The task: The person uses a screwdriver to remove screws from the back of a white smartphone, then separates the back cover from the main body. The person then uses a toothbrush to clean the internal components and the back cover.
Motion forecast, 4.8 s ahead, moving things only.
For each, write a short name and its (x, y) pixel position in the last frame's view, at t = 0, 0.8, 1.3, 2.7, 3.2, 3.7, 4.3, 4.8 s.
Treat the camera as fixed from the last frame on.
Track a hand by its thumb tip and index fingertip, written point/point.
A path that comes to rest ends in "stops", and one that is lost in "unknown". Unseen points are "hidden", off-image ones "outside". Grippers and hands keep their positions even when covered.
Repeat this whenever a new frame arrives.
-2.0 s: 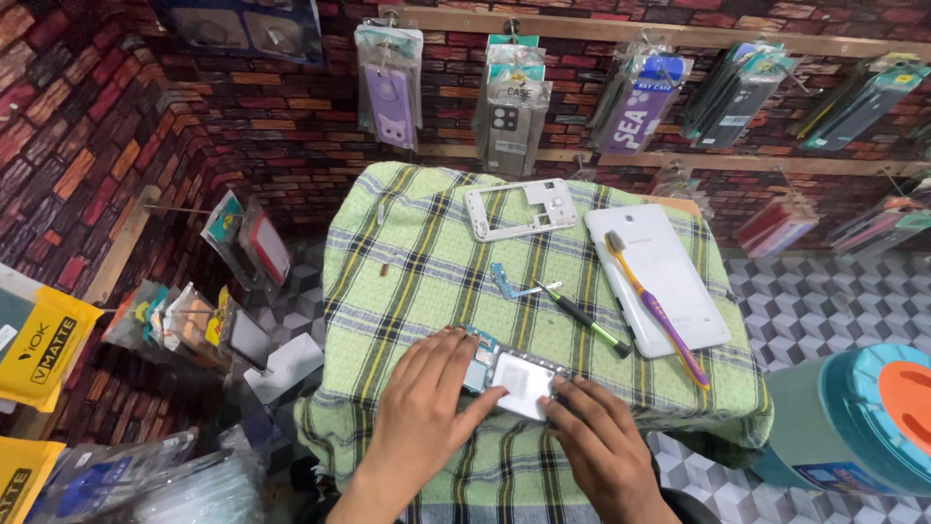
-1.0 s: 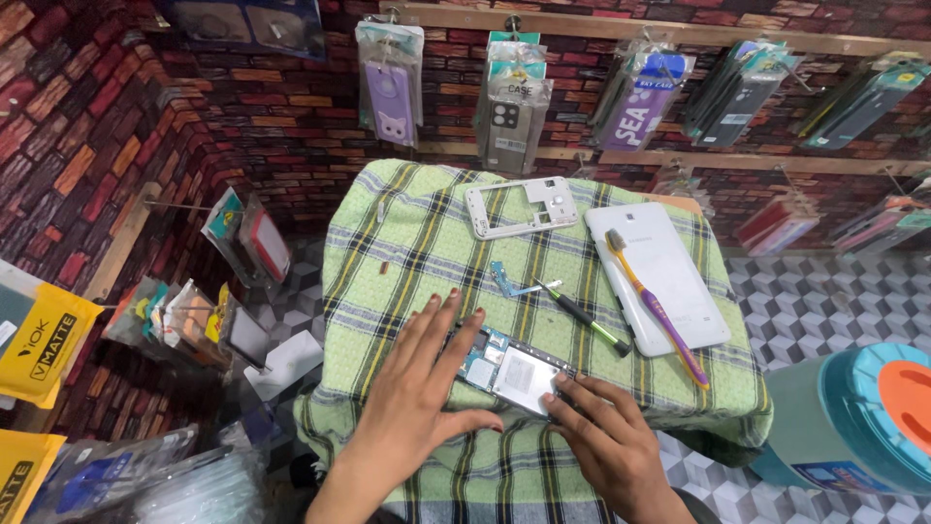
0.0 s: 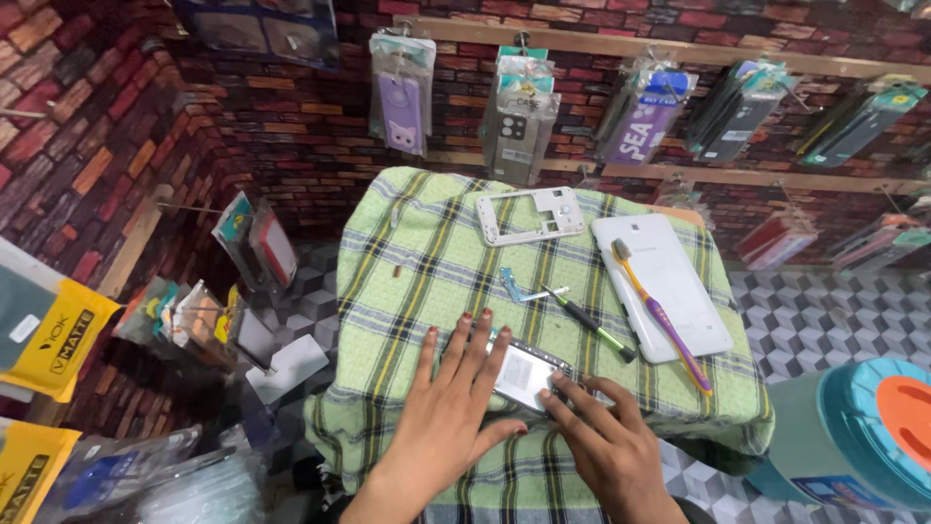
small blue circuit board with flex cable: (515, 290) (512, 275) hidden (560, 382) (557, 384) (562, 384) (556, 397) (557, 394)
left hand: (527, 428)/(500, 330) (513, 404)/(484, 327) (519, 403)/(489, 326) stops
right hand: (556, 425)/(546, 392) (514, 287)/(524, 283) (589, 330)/(580, 314) (591, 378)/(564, 359) (592, 383)/(552, 364) (564, 359)/(546, 337) (551, 362)/(524, 334) (553, 356)/(534, 332)

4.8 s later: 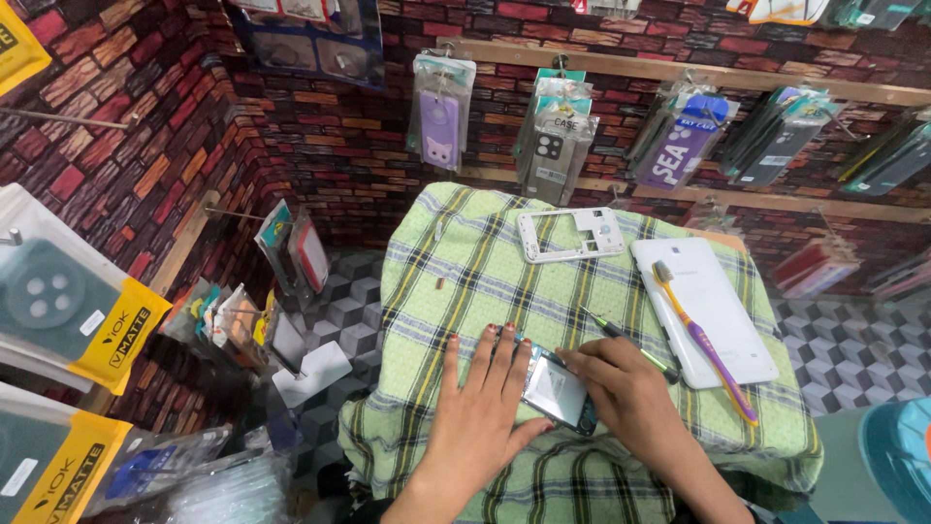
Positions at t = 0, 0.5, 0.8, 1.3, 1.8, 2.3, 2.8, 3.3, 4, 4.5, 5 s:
opened smartphone body: (548, 386) (548, 386) (548, 386) (548, 386) (548, 386) (548, 386) (548, 386) (548, 386) (548, 386) (547, 388) (583, 400)
white phone back frame: (570, 234) (570, 234) (570, 234) (570, 234) (570, 234) (572, 236) (566, 232) (560, 385) (543, 379) (543, 383) (579, 404)
left hand: (549, 423)/(520, 344) (548, 423)/(518, 344) (547, 422)/(517, 343) (548, 428)/(524, 340) (539, 423)/(518, 339) (537, 412)/(508, 329) (519, 391)/(484, 308) (471, 363)/(464, 286) (492, 388)/(506, 340) (509, 425)/(501, 360) (511, 402)/(526, 384)
right hand: (584, 376)/(565, 351) (594, 424)/(585, 370) (598, 417)/(585, 370) (659, 374)/(650, 349) (578, 299)/(575, 271) (543, 269)/(547, 257) (548, 302)/(558, 277) (633, 421)/(603, 395) (617, 442)/(579, 396) (595, 438)/(582, 397) (638, 415)/(624, 391)

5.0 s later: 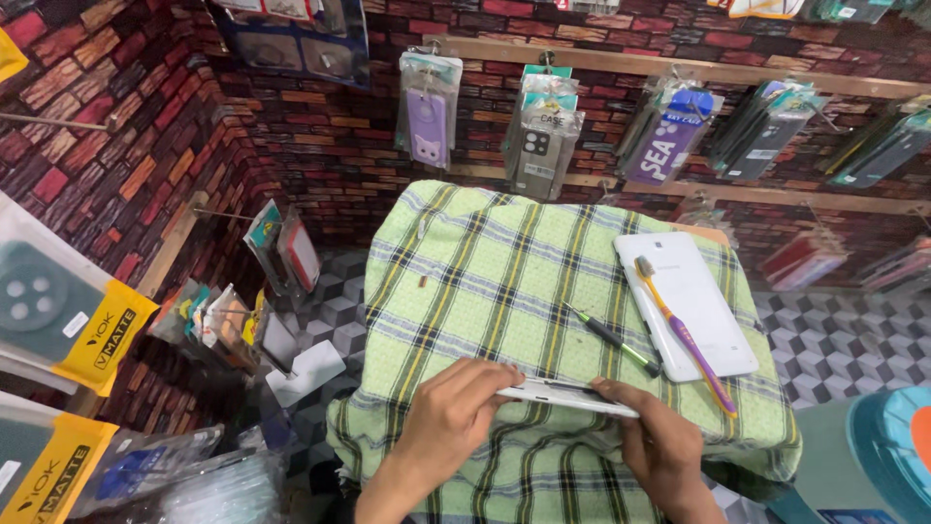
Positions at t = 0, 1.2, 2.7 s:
opened smartphone body: (564, 393) (567, 389) (487, 357)
white phone back frame: (564, 397) (567, 381) (486, 354)
left hand: (499, 397)/(514, 379) (512, 388)/(514, 365) (421, 357)/(429, 335)
right hand: (626, 408)/(612, 385) (626, 397)/(617, 379) (598, 404)/(584, 386)

